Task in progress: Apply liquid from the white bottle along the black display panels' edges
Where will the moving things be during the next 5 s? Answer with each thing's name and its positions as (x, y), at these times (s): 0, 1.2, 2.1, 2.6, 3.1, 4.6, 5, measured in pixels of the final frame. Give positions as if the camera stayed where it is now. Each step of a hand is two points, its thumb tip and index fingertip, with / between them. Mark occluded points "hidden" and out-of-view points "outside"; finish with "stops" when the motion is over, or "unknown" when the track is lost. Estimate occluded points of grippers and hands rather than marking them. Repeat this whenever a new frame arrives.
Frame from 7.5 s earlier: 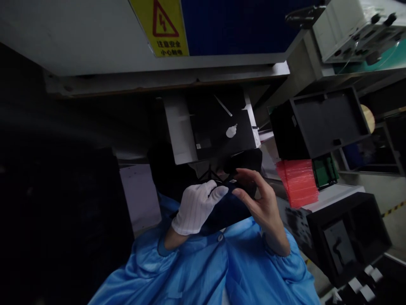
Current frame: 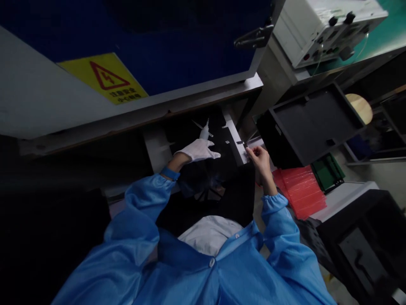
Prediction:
black display panel: (209, 167) (215, 162) (214, 162) (218, 159) stops
left hand: (217, 154)/(212, 146) (225, 181)/(222, 145) (225, 180)/(224, 142) (228, 175)/(226, 139) stops

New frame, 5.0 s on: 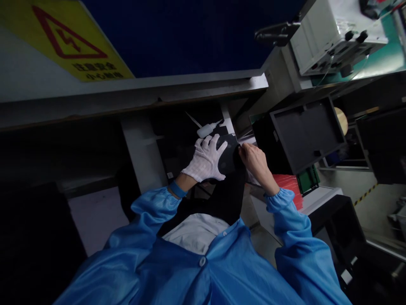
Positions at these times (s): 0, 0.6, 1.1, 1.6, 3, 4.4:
white squeeze bottle with nozzle: (207, 130) (207, 130) (207, 130) (207, 130) (223, 151) (227, 164)
left hand: (222, 177)/(224, 142) (221, 177)/(222, 142) (221, 177)/(223, 142) (221, 175)/(221, 142) (222, 154)/(219, 149) (230, 164)/(223, 167)
right hand: (239, 148)/(239, 153) (241, 150)/(238, 155) (241, 151)/(237, 155) (238, 149)/(239, 153) (250, 173)/(247, 181) (250, 178)/(246, 185)

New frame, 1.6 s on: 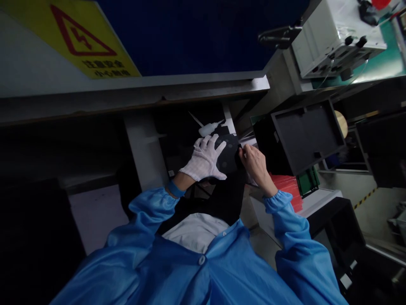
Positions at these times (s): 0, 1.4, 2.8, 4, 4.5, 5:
white squeeze bottle with nozzle: (208, 130) (223, 151) (228, 163) (179, 133) (177, 127) (177, 127)
left hand: (222, 175)/(222, 142) (223, 154)/(220, 149) (231, 164)/(223, 166) (188, 136)/(176, 129) (181, 132)/(179, 117) (221, 175)/(217, 145)
right hand: (239, 149)/(239, 154) (251, 173)/(247, 181) (250, 177)/(247, 185) (244, 151)/(245, 155) (240, 146)/(238, 150) (242, 146)/(239, 150)

